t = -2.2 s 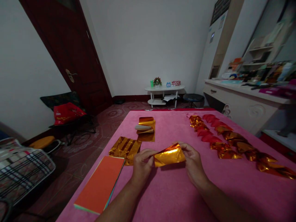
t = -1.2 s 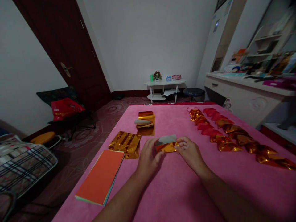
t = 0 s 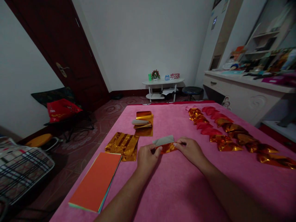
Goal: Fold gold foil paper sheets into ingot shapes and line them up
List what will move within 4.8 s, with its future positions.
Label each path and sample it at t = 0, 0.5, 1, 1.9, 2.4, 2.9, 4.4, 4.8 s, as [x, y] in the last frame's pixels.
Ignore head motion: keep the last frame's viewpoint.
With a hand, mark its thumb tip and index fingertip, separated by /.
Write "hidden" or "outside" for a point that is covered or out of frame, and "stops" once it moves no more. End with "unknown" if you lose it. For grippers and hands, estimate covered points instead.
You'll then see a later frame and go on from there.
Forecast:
gold foil sheet with grey backing: [165, 145] [165, 145] [164, 145] [163, 145] [163, 144] [162, 141] [165, 135] [165, 148]
left hand: [160, 147]/[159, 154] [159, 150]/[156, 147] [158, 151]/[152, 140] [160, 153]/[154, 150] [149, 141]/[153, 139] [157, 139]/[157, 142] [168, 149]/[172, 149] [159, 140]/[158, 131]
right hand: [175, 143]/[177, 148] [173, 144]/[177, 147] [174, 145]/[173, 142] [172, 143]/[175, 143] [176, 140]/[173, 140] [170, 140]/[171, 139] [168, 134]/[165, 138] [165, 141]/[171, 149]

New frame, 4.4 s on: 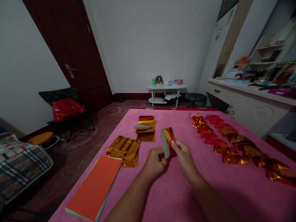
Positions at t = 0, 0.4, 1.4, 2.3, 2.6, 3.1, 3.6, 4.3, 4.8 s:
gold foil sheet with grey backing: [168, 142] [168, 156] [159, 142] [158, 142] [162, 142] [157, 146] [157, 145] [158, 146] [157, 150]
left hand: [170, 157]/[175, 157] [162, 147]/[161, 138] [157, 143]/[152, 141] [153, 140]/[155, 139] [156, 141]/[157, 141] [148, 138]/[151, 138] [150, 139]/[153, 140] [157, 142]/[158, 142] [158, 149]/[156, 141]
right hand: [172, 141]/[168, 146] [168, 149]/[173, 158] [171, 149]/[168, 134] [169, 148]/[166, 147] [169, 146]/[170, 146] [168, 158]/[167, 158] [166, 154]/[165, 153] [169, 150]/[166, 150] [170, 149]/[165, 150]

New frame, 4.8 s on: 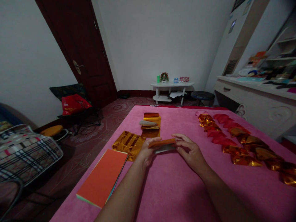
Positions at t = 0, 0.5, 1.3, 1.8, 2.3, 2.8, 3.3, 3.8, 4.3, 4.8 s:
gold foil sheet with grey backing: [163, 146] [165, 144] [166, 142] [167, 140] [168, 141] [167, 140] [166, 139] [166, 141] [166, 141] [174, 143]
left hand: [164, 146]/[162, 138] [167, 146]/[164, 141] [169, 147]/[166, 141] [171, 148]/[168, 144] [173, 150]/[168, 144] [169, 145]/[165, 140] [167, 141]/[166, 139] [168, 142]/[167, 140] [167, 143]/[165, 140] [168, 147]/[167, 140]
right hand: [176, 146]/[172, 146] [172, 149]/[169, 145] [176, 146]/[172, 144] [176, 147]/[173, 148] [177, 144]/[177, 145] [178, 143]/[177, 137] [178, 145]/[176, 138] [176, 146]/[177, 132] [174, 147]/[172, 140] [183, 139]/[183, 133]

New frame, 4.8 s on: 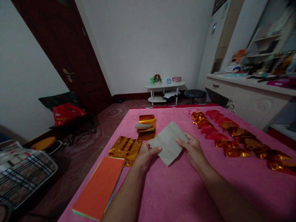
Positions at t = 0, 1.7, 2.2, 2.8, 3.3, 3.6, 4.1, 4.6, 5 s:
gold foil sheet with grey backing: [169, 143] [175, 151] [173, 144] [166, 149] [167, 144] [169, 147] [168, 145] [170, 141] [170, 143]
left hand: [163, 148]/[162, 141] [169, 152]/[176, 147] [162, 144]/[166, 145] [164, 145]/[164, 144] [155, 144]/[159, 141] [159, 141]/[158, 138] [158, 142]/[152, 141] [157, 142]/[157, 141] [166, 152]/[165, 141]
right hand: [176, 139]/[177, 133] [177, 143]/[178, 138] [172, 143]/[170, 138] [168, 146]/[167, 140] [176, 142]/[173, 140] [176, 140]/[175, 142] [176, 140]/[177, 137] [179, 139]/[180, 138] [179, 139]/[177, 138]

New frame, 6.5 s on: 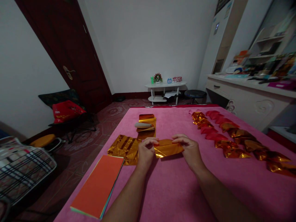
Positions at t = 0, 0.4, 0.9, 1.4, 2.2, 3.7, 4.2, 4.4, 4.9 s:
gold foil sheet with grey backing: [167, 149] [168, 145] [170, 153] [170, 153] [171, 153] [167, 150] [167, 149] [167, 149] [173, 152]
left hand: [158, 147]/[159, 144] [160, 146]/[160, 147] [161, 150]/[158, 154] [162, 150]/[162, 149] [168, 161]/[171, 154] [169, 162]/[177, 158] [171, 162]/[176, 162] [172, 162]/[175, 161] [168, 159]/[170, 159]
right hand: [175, 144]/[174, 143] [175, 143]/[174, 139] [175, 152]/[177, 149] [180, 154]/[176, 151] [186, 159]/[175, 148] [177, 155]/[177, 157] [173, 151]/[176, 148] [172, 148]/[174, 144] [181, 154]/[183, 157]

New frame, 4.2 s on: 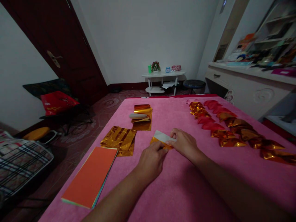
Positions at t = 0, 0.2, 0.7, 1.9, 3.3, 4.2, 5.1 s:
gold foil sheet with grey backing: [162, 140] [163, 140] [168, 142] [173, 143] [171, 144] [172, 143] [171, 147]
left hand: [166, 153]/[170, 152] [167, 152]/[170, 151] [163, 149]/[165, 150] [170, 156]/[172, 154] [166, 159]/[171, 161] [169, 159]/[173, 158] [167, 160]/[174, 158]
right hand: [169, 141]/[172, 138] [168, 138]/[170, 135] [177, 144]/[179, 147] [174, 152]/[175, 155] [176, 150]/[177, 154] [180, 151]/[179, 149] [165, 135]/[161, 132]

